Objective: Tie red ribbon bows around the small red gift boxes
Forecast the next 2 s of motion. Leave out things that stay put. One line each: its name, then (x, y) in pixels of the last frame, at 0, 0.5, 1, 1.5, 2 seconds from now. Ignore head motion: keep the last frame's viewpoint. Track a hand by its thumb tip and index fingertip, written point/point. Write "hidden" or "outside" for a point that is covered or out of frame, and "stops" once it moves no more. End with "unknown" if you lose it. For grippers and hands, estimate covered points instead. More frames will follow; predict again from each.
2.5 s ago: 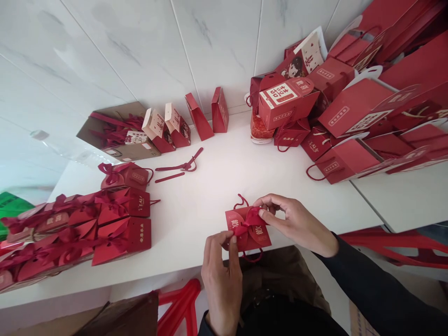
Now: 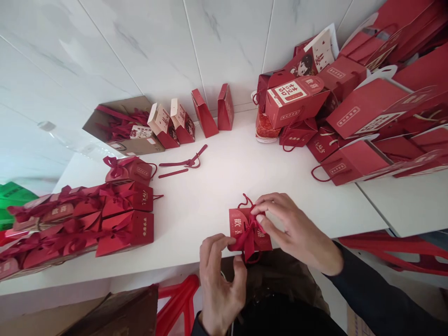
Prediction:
red satin ribbon: (249, 231) (252, 219) (253, 229) stops
left hand: (228, 251)/(236, 244) (243, 231)/(249, 224) (238, 235)/(243, 236) (233, 238)/(237, 237) (231, 263)/(229, 224)
right hand: (258, 217)/(253, 219) (263, 212)/(254, 203) (257, 209)/(260, 217) (259, 203)/(258, 207) (271, 219)/(264, 208)

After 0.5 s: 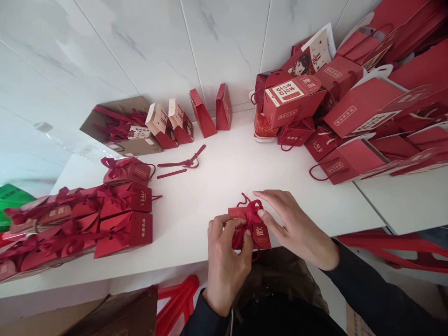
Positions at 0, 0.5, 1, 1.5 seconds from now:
red satin ribbon: (251, 219) (251, 229) stops
left hand: (242, 231)/(247, 224) (237, 235)/(242, 236) (231, 238)/(236, 237) (230, 263)/(228, 225)
right hand: (261, 212)/(252, 203) (255, 209)/(258, 217) (258, 203)/(256, 207) (270, 219)/(263, 208)

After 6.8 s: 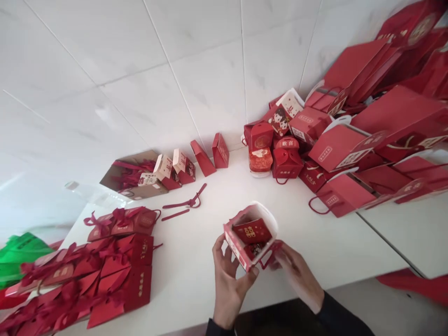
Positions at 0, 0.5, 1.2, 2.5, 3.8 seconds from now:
small red gift box with white label: (251, 237) (237, 258) (250, 268) (254, 269) (254, 274)
right hand: (270, 244)/(258, 245) (270, 257)/(259, 246) (272, 255)/(263, 241) (264, 270)/(263, 236) (257, 279)/(251, 253)

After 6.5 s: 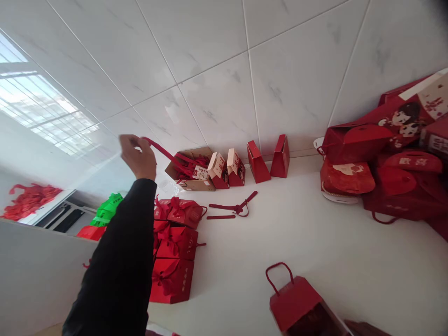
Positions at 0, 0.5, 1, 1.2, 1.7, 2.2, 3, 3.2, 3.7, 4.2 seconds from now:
small red gift box with white label: (305, 310) (305, 310) (305, 310) (305, 310) (311, 313) (314, 332) outside outside stops
red satin ribbon: (167, 155) outside outside hidden (374, 323) outside outside outside outside outside

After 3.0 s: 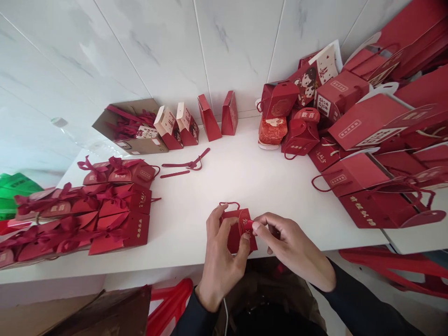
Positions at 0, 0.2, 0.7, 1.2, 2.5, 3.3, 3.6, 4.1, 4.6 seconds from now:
red satin ribbon: (249, 225) (250, 227) (249, 229) (253, 230) (254, 234) (237, 231) (229, 235) (226, 239) (226, 239)
left hand: (242, 232)/(245, 223) (243, 233)/(246, 223) (233, 229)/(245, 227) (239, 229)/(246, 233) (240, 237)/(248, 236) (228, 234)/(239, 236) (219, 238)/(210, 227) (222, 239)/(214, 228) (222, 239)/(216, 228)
right hand: (252, 222)/(255, 236) (251, 222)/(255, 238) (250, 226)/(256, 241) (253, 225)/(258, 245) (251, 232)/(253, 244) (242, 232)/(236, 230) (236, 227)/(234, 233) (229, 232)/(233, 242) (231, 232)/(236, 244)

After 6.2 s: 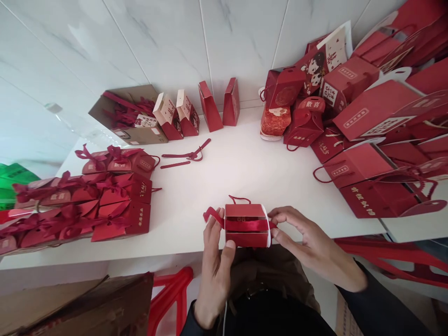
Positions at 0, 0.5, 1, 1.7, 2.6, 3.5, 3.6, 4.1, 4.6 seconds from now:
small red gift box with white label: (246, 226) (248, 225) (251, 228) (257, 230) (262, 235) (261, 231) (261, 231) (261, 229) (260, 227)
red satin ribbon: (242, 225) (230, 207) (237, 212) (239, 218) (225, 222) (228, 220) (228, 221) (232, 222) (241, 216)
left hand: (228, 238)/(220, 215) (237, 228)/(238, 212) (242, 225)/(247, 229) (243, 228)/(252, 221) (252, 219)/(261, 226) (247, 219)/(256, 214) (244, 216)/(254, 212) (244, 215)/(247, 213) (245, 215)/(244, 217)
right hand: (273, 227)/(270, 229) (273, 223)/(272, 225) (273, 221)/(271, 223) (271, 226)/(280, 232) (256, 205)/(233, 198) (257, 210)/(247, 214) (253, 212)/(244, 216) (254, 202)/(256, 210) (263, 204)/(267, 213)

